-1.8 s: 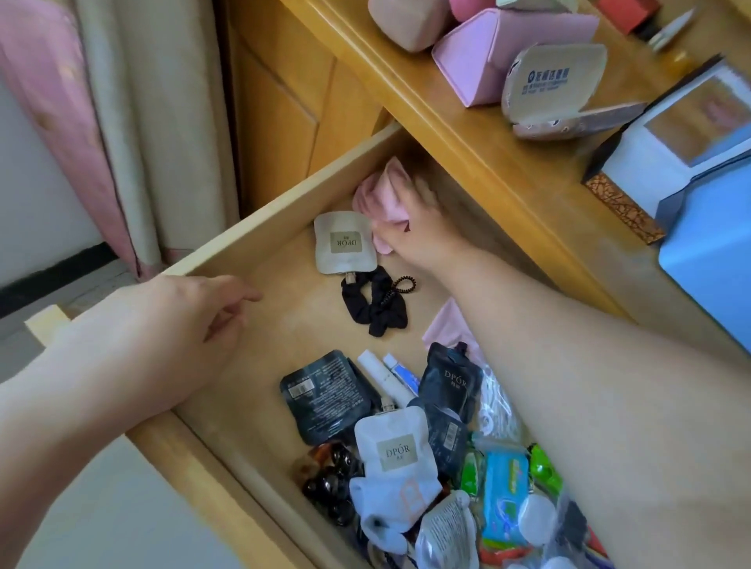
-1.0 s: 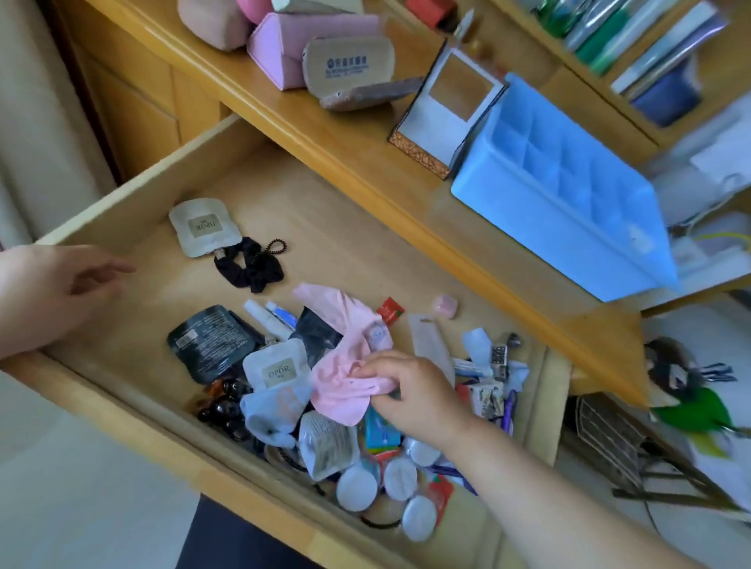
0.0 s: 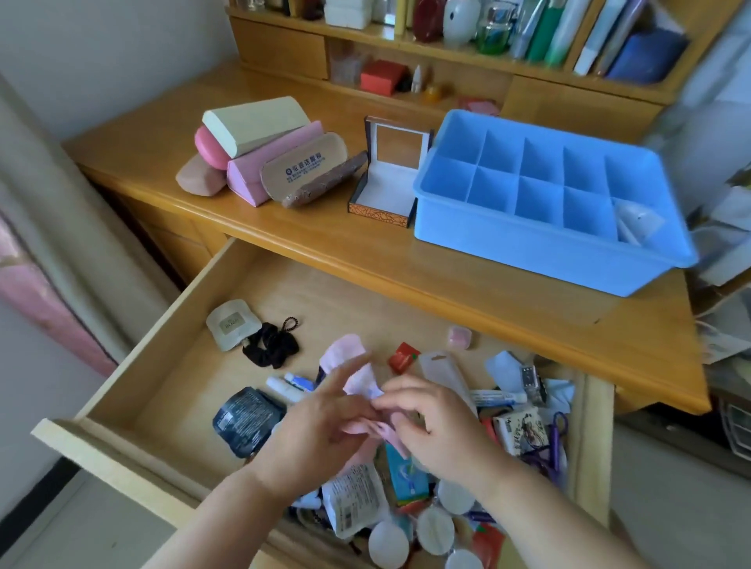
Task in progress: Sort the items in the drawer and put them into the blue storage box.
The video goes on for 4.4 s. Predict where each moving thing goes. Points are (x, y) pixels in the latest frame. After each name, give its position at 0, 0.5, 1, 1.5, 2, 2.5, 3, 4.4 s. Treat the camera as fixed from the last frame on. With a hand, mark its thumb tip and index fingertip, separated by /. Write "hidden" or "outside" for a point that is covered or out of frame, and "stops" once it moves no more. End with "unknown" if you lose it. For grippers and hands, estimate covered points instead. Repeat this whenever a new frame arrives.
pink cloth: (370, 434) (369, 411) (483, 408) (367, 172) (381, 200) stops
pale pink cloth: (349, 361) (329, 350) hidden hidden hidden hidden hidden hidden
light blue cloth: (507, 371) (499, 363) (455, 358) (319, 134) (330, 173) stops
light blue cloth: (298, 478) (298, 478) (298, 478) (298, 478) (298, 478) (303, 467) (311, 389) (421, 467)
dark printed sachet: (341, 420) (341, 420) (341, 420) (341, 420) (341, 420) (341, 420) (341, 420) (267, 382)
left hand: (367, 427)/(385, 428) (335, 363)/(352, 366) (451, 404)/(458, 394) (347, 158)/(336, 147) (355, 443)/(363, 398) (293, 450)/(302, 444) (273, 368)/(292, 348) (257, 411)/(281, 360)
right hand: (391, 412)/(364, 410) (512, 365)/(509, 357) (470, 351)/(477, 347) (452, 370)/(447, 375) (444, 447)/(441, 389) (508, 459)/(498, 413) (459, 493)/(447, 484) (447, 449)/(407, 448)

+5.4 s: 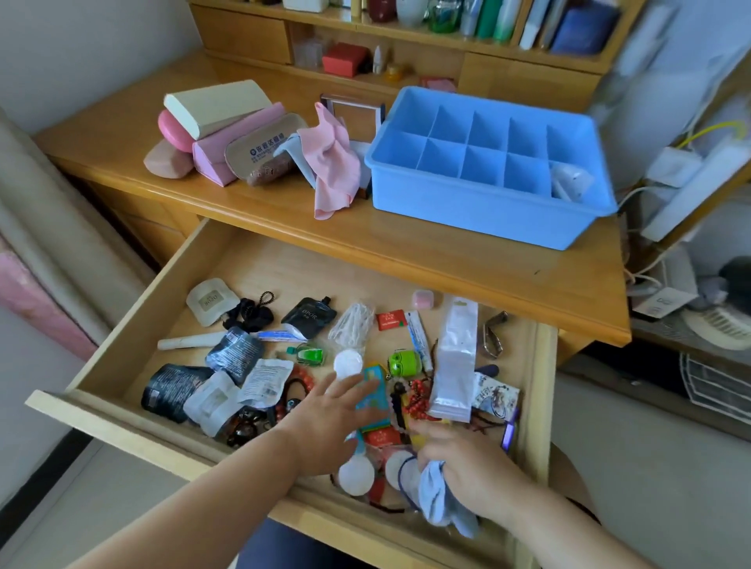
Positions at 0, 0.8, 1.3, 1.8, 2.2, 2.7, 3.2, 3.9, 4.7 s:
light blue cloth: (441, 497) (496, 433) (460, 287) (347, 216) (315, 175) stops
yellow cloth: hidden (454, 430) (431, 354) (360, 264) (343, 162) stops
wooden drawer: (317, 381) (317, 381) (317, 381) (317, 381) (317, 381) (334, 386) (328, 369) (342, 345) (323, 360)
metal nail clippers: (492, 336) (492, 336) (492, 336) (492, 336) (492, 336) (492, 336) (492, 336) (490, 327) (488, 319)
left hand: (357, 432)/(389, 402) (437, 421)/(448, 404) (401, 303)/(404, 300) (341, 262)/(349, 245) (324, 180)/(315, 144) (209, 492)/(225, 447) (197, 448)/(220, 405) (281, 419)/(293, 386) (311, 360)/(314, 356)
right hand: (448, 457)/(418, 465) (498, 399)/(480, 385) (453, 314)/(442, 310) (376, 257)/(357, 246) (395, 318)/(387, 317) (346, 538)/(345, 508) (345, 528)/(330, 465) (398, 470)/(382, 427) (460, 334)/(472, 311)

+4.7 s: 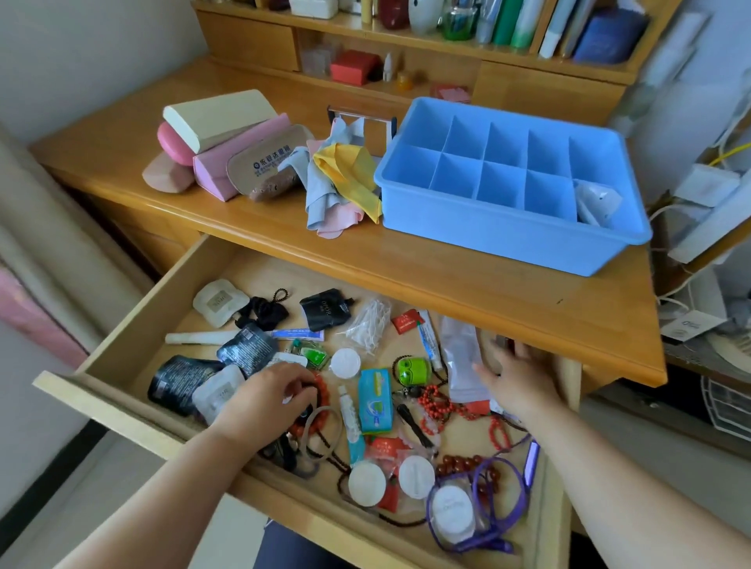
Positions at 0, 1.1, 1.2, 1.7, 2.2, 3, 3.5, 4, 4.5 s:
metal nail clippers: (505, 345) (617, 205) (653, 177) (578, 206) hidden hidden hidden hidden hidden
translucent pouch with black item: (462, 359) (462, 359) (462, 359) (462, 359) (444, 357) (443, 379) (453, 347) (646, 171) (592, 207)
left hand: (315, 390)/(318, 385) (542, 221)/(541, 182) (501, 215)/(495, 185) (421, 250)/(426, 226) (359, 391)/(370, 384) (408, 363)/(430, 329) (422, 326)/(455, 324) (399, 370)/(412, 355) (366, 382)/(379, 363)
right hand: (475, 362)/(487, 336) (635, 189)/(629, 186) (676, 153)/(650, 155) (585, 211)/(581, 219) (433, 380)/(444, 347) (448, 376)/(433, 379) (462, 360)/(456, 345) (642, 181)/(641, 145) (607, 205)/(593, 194)

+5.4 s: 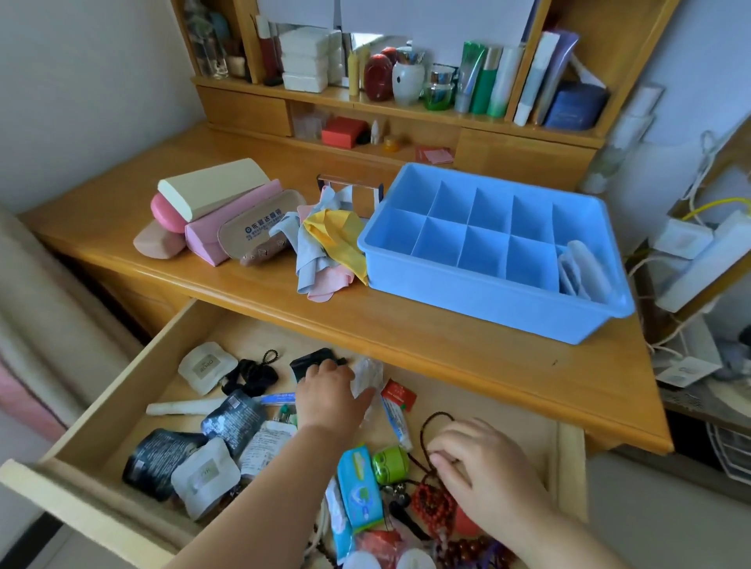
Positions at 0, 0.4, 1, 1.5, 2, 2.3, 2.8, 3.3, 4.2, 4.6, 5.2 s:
bag of cotton swabs: (366, 377) (388, 402) (465, 331) (523, 277) stops
small white printed box: (506, 498) (506, 498) (506, 498) (506, 498) (474, 521) (492, 540) hidden hidden (507, 537) stops
turquoise rectangular pack: (360, 487) (360, 487) (360, 487) (360, 487) (360, 487) (363, 509) (297, 438) (254, 451) stops
small white and blue tube: (397, 424) (397, 424) (397, 424) (397, 424) (397, 424) (397, 424) (397, 424) (398, 407) (520, 232) (471, 268) hidden
white and light blue tube: (338, 519) (338, 519) (338, 519) (338, 519) (338, 519) (338, 519) (338, 519) (328, 529) (297, 420) (361, 398) (479, 269)
left hand: (368, 382)/(350, 371) (379, 392)/(368, 402) (515, 259)/(514, 263) (509, 280)/(520, 274) (358, 501)/(356, 440) (367, 511)/(358, 450) (284, 432)/(280, 420) (340, 497)/(314, 503) (289, 422)/(302, 427) (351, 423)/(368, 414) (284, 428)/(293, 416)
right hand: (431, 453)/(424, 453) (546, 300)/(550, 285) (572, 306)/(564, 299) (543, 386)/(539, 378) (491, 527)/(465, 509) (490, 553)/(481, 530) (459, 514)/(476, 526) (414, 432)/(409, 416) (536, 228)/(521, 226) (387, 363)/(384, 347) (486, 256)/(499, 272)

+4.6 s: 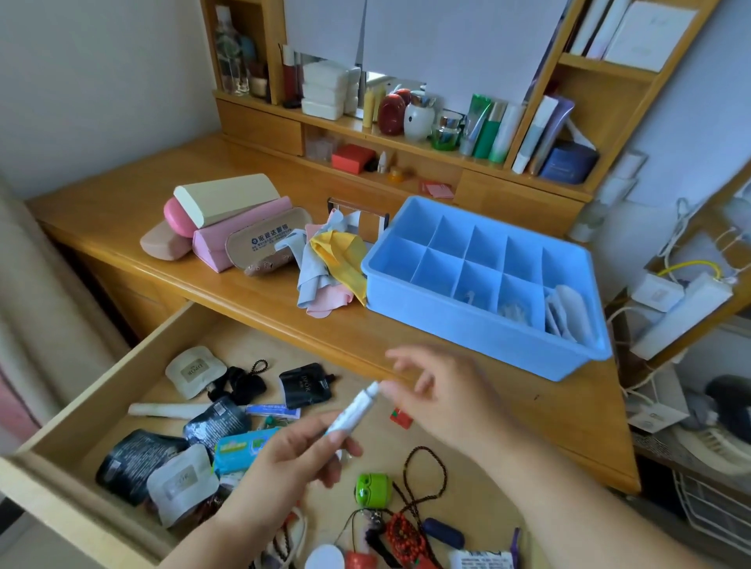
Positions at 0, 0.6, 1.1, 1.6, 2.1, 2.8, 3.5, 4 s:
turquoise rectangular pack: (244, 451) (244, 451) (244, 451) (244, 451) (244, 451) (244, 451) (256, 450) (263, 450)
white and light blue tube: (353, 412) (474, 298) (469, 296) (469, 296) (469, 296) (469, 296) hidden hidden
small blue tube: (272, 411) (272, 411) (272, 411) (280, 412) (305, 436) (503, 277) hidden hidden
long white tube: (168, 409) (168, 409) (168, 409) (168, 409) (168, 409) (208, 370) (475, 290) (472, 297)
left hand: (342, 435)/(358, 428) (271, 436)/(281, 424) (323, 518)/(329, 492) (262, 408)/(267, 394) (276, 402)/(282, 413) (199, 379)/(193, 383) (347, 385)/(354, 364) (260, 484)/(264, 428)
right hand: (383, 380)/(381, 365) (482, 288)/(492, 303) (408, 523)/(402, 518) (381, 506)/(373, 493) (330, 432)/(323, 443) (520, 276)/(520, 289) (496, 286)/(483, 284) (437, 369)/(437, 351)

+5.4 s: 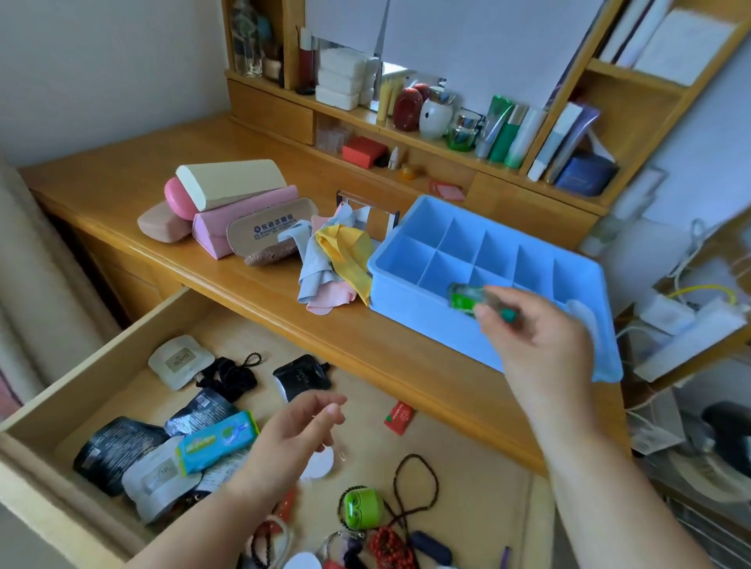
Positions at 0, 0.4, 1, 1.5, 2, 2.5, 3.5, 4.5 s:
small white printed box: outside outside outside (461, 568) (428, 530) (479, 544) stops
black hair tie: hidden hidden hidden hidden hidden (265, 507) (265, 507) (280, 482)
left hand: (339, 408)/(348, 404) (294, 427)/(304, 417) (361, 553)/(391, 529) outside/(364, 515) (281, 503)/(283, 428) (235, 463)/(217, 404) (271, 557)/(292, 504) (280, 496)/(293, 450)
right hand: (474, 312)/(474, 293) (483, 281)/(496, 286) outside outside/(462, 557) (409, 519)/(410, 498) outside/(332, 565) (393, 549)/(393, 524) outside/(425, 544)

